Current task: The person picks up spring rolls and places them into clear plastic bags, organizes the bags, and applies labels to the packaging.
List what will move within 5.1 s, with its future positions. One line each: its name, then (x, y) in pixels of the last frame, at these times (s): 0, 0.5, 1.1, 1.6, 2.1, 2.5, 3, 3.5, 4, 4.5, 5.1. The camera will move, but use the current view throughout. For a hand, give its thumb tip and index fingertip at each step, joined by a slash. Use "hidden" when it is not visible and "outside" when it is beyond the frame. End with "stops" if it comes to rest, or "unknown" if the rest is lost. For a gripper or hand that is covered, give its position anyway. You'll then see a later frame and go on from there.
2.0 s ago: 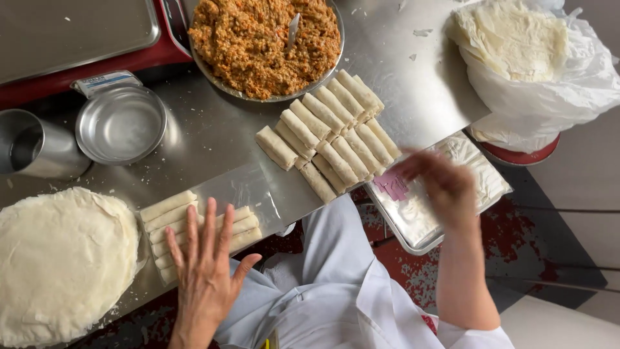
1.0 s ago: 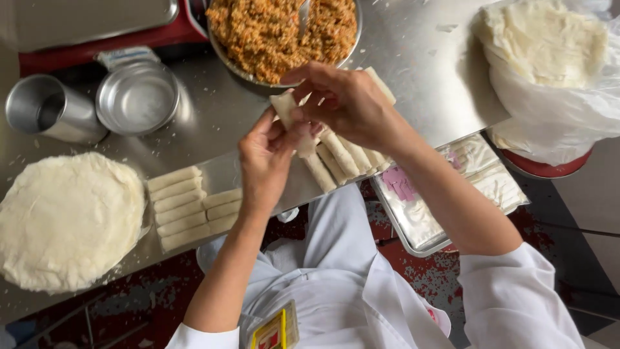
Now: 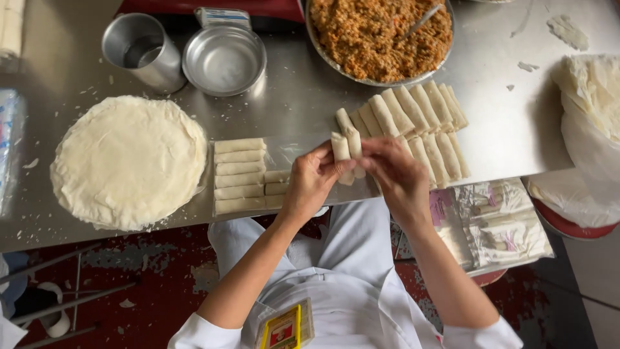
spring roll: (342, 157) (329, 186) (265, 204) (292, 173) (302, 175) (302, 176) (297, 158) (284, 173) (294, 185) (305, 169) (315, 158)
spring roll: (356, 151) (340, 184) (278, 195) (307, 165) (318, 172) (315, 173) (309, 152) (299, 167) (307, 177) (301, 161) (317, 148)
spring roll: (345, 123) (345, 123) (345, 123) (354, 122) (332, 173) (330, 170) (323, 147) (330, 153) (322, 171) (302, 148) (322, 138)
left hand: (357, 161)/(351, 136) (350, 206)/(344, 165) (279, 204)/(276, 179) (310, 171)/(304, 147) (325, 182)/(323, 155) (321, 171)/(316, 144) (312, 149)/(300, 120) (310, 172)/(312, 146) (314, 190)/(314, 160) (273, 158)/(279, 112) (309, 151)/(313, 118)
right hand: (357, 160)/(360, 139) (353, 202)/(349, 183) (385, 120)/(377, 108) (351, 121)/(355, 116) (334, 182)/(333, 165) (326, 181)/(334, 156) (314, 160)/(322, 138) (335, 162)/(330, 159) (319, 185)/(323, 168) (311, 143)/(305, 129) (339, 152)/(341, 127)

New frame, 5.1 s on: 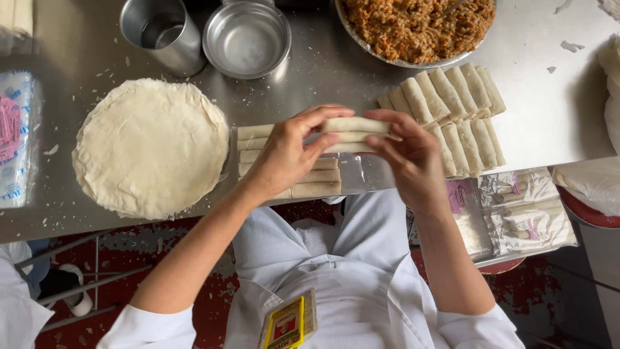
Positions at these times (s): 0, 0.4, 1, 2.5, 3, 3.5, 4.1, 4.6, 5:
clear plastic bag of spring rolls: (302, 167) (302, 167) (299, 166) (299, 136) (301, 148) (305, 158) (338, 136) outside outside
spring roll: (351, 147) (412, 182) (343, 159) (318, 140) hidden hidden hidden hidden hidden
spring roll: (353, 137) (409, 173) (348, 150) (318, 129) hidden hidden hidden hidden hidden
spring roll: (356, 125) (404, 164) (356, 144) (318, 121) (318, 121) hidden hidden hidden hidden
left hand: (344, 139)/(347, 104) (334, 132)/(349, 142) (349, 119)/(349, 125) (302, 161)/(300, 116) (348, 189)/(342, 135) (350, 123)/(346, 112) (254, 133)/(214, 107) (296, 155)/(275, 127) (300, 151)/(282, 124)
right hand: (374, 141)/(376, 113) (428, 165)/(410, 153) (366, 161)/(365, 137) (368, 147)/(359, 123) (373, 165)/(378, 128) (368, 171)/(382, 128) (299, 49)/(330, 70) outside outside

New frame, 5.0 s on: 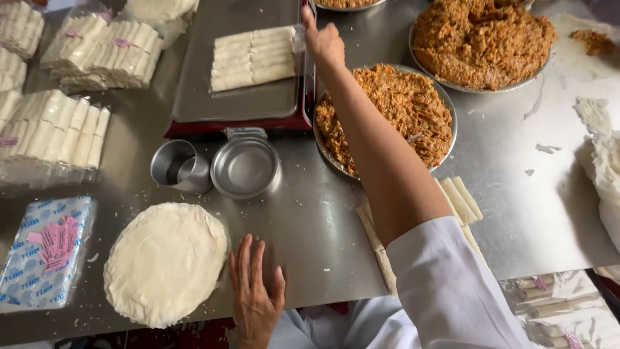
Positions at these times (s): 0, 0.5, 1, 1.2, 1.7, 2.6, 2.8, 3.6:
clear plastic bag of spring rolls: (257, 57) (252, 60) (250, 60) (251, 63) (293, 241) (299, 278) (299, 278) (288, 271)
small pink paper label: hidden hidden hidden hidden hidden hidden (477, 290) (374, 340)
left hand: (277, 268)/(262, 245) (285, 267)/(264, 240) (286, 266)/(265, 240) (286, 269)/(266, 240) (284, 317)/(262, 278) (295, 310)/(289, 284) (292, 309)/(287, 286) (306, 253)/(350, 246)
right hand: (304, 11)/(324, 35) (292, 19)/(301, 50) (288, 25)/(306, 42) (283, 46)/(289, 47) (333, 238)/(341, 256) (478, 292)/(479, 291) (481, 294)/(481, 291) (377, 336)/(372, 334)

